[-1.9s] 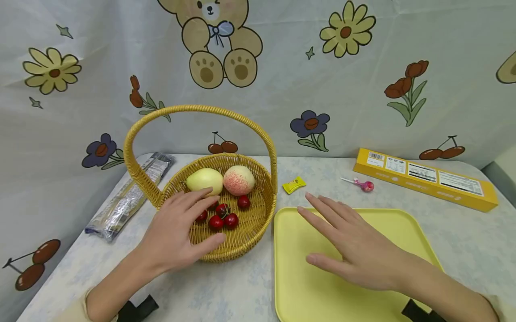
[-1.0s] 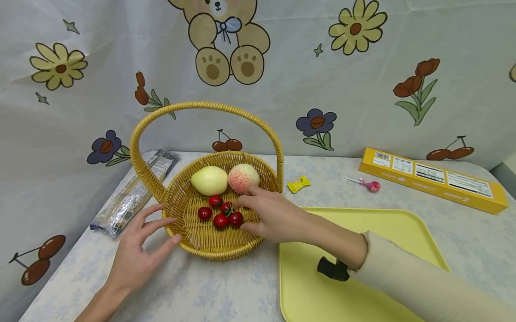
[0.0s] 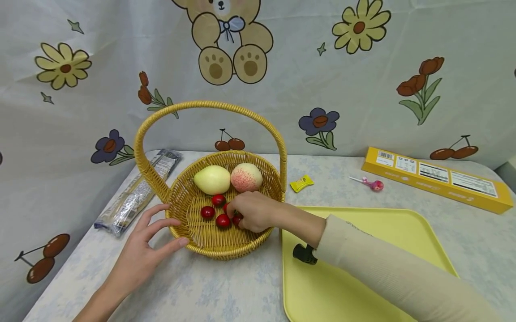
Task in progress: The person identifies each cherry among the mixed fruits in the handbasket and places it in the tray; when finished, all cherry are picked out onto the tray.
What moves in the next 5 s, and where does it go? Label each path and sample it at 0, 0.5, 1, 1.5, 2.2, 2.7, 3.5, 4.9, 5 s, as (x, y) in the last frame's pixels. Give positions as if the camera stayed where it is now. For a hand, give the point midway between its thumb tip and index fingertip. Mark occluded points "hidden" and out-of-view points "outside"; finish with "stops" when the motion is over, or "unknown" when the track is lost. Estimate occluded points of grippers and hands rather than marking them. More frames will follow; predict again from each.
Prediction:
red cherry: (237, 219) (241, 215) (278, 213) (312, 238) (318, 255) stops
red cherry: (251, 200) (251, 200) (251, 200) (251, 200) (251, 200) (251, 200) (251, 200) (245, 210) (244, 209)
right hand: (239, 224) (240, 220) (273, 220) (311, 246) (317, 260) (318, 249) (252, 212) (245, 211) (244, 212)

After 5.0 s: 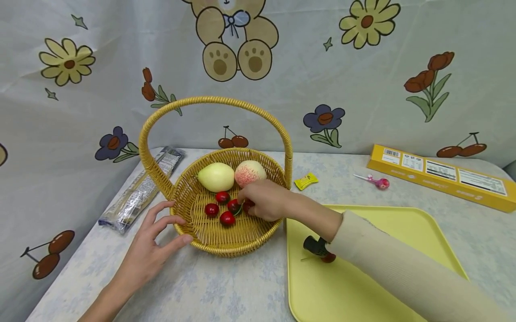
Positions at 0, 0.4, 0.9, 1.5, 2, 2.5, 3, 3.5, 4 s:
red cherry: (248, 207) (248, 206) (264, 208) (322, 220) (347, 237) (348, 244) (349, 247) (354, 246) (355, 247)
right hand: (248, 210) (243, 211) (261, 213) (318, 227) (345, 244) (342, 246) (344, 249) (352, 246) (334, 232)

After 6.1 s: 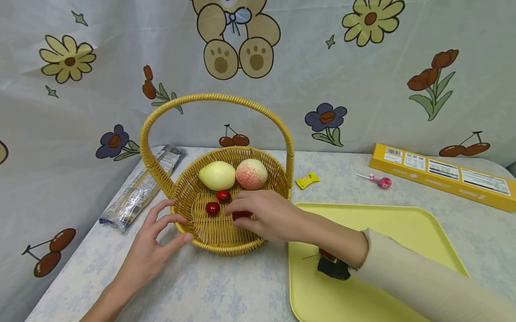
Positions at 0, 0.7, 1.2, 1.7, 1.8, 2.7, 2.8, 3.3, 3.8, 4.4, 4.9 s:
red cherry: (241, 216) (305, 224) (353, 232) (379, 241) (379, 244) (378, 249) (379, 249) hidden hidden hidden hidden
right hand: (232, 222) (303, 232) (353, 239) (378, 248) (379, 252) (377, 249) (374, 247) (320, 236) (245, 211) (235, 212) (235, 215)

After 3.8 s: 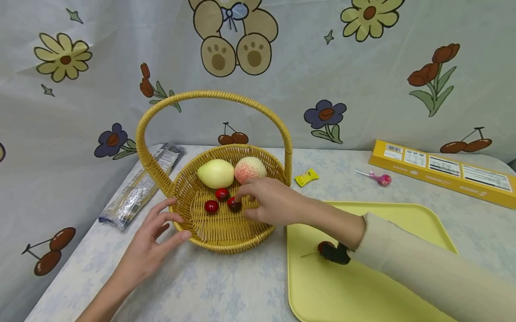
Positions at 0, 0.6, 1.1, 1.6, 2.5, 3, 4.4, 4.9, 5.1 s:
dark red cherry: (234, 204) (234, 205) (234, 208) (238, 205) (282, 218) (331, 236) (345, 264) stops
right hand: (243, 209) (234, 211) (234, 213) (234, 209) (280, 224) (329, 246) (351, 263) (324, 240) (304, 231)

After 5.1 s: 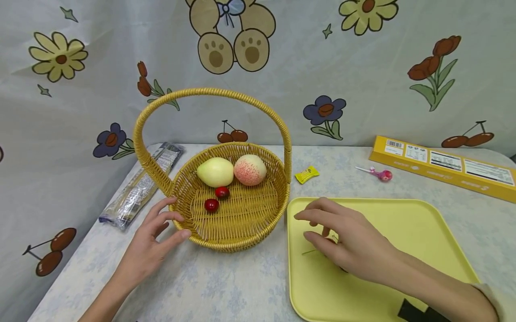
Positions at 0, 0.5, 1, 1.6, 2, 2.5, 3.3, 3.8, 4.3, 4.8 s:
red cherry: (223, 192) (223, 192) (223, 192) (224, 197) (231, 204) (240, 204) (281, 220) (331, 241) (367, 252) (372, 259)
right hand: (304, 229) (245, 204) (220, 200) (221, 205) (232, 205) (237, 209) (275, 225) (327, 248) (364, 258) (368, 267)

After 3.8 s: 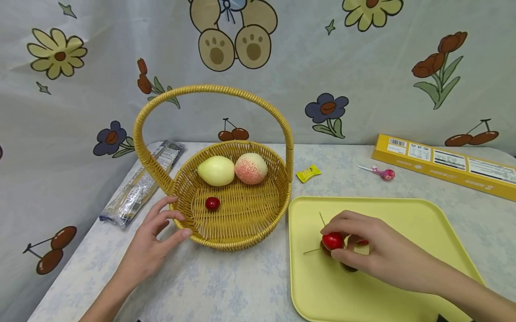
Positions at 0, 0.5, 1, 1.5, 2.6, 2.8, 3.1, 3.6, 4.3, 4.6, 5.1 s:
red cherry: (333, 241) (369, 252) (374, 259) (374, 259) hidden hidden hidden hidden hidden hidden (373, 260)
red cherry: (212, 203) (212, 203) (212, 203) (212, 203) (212, 203) (212, 203) (212, 203) (214, 208) (227, 206) (244, 208) (301, 211)
right hand: (330, 248) (367, 258) (370, 267) (373, 266) (288, 218) (250, 205) (215, 205) (208, 217) (220, 213) (239, 212) (295, 217)

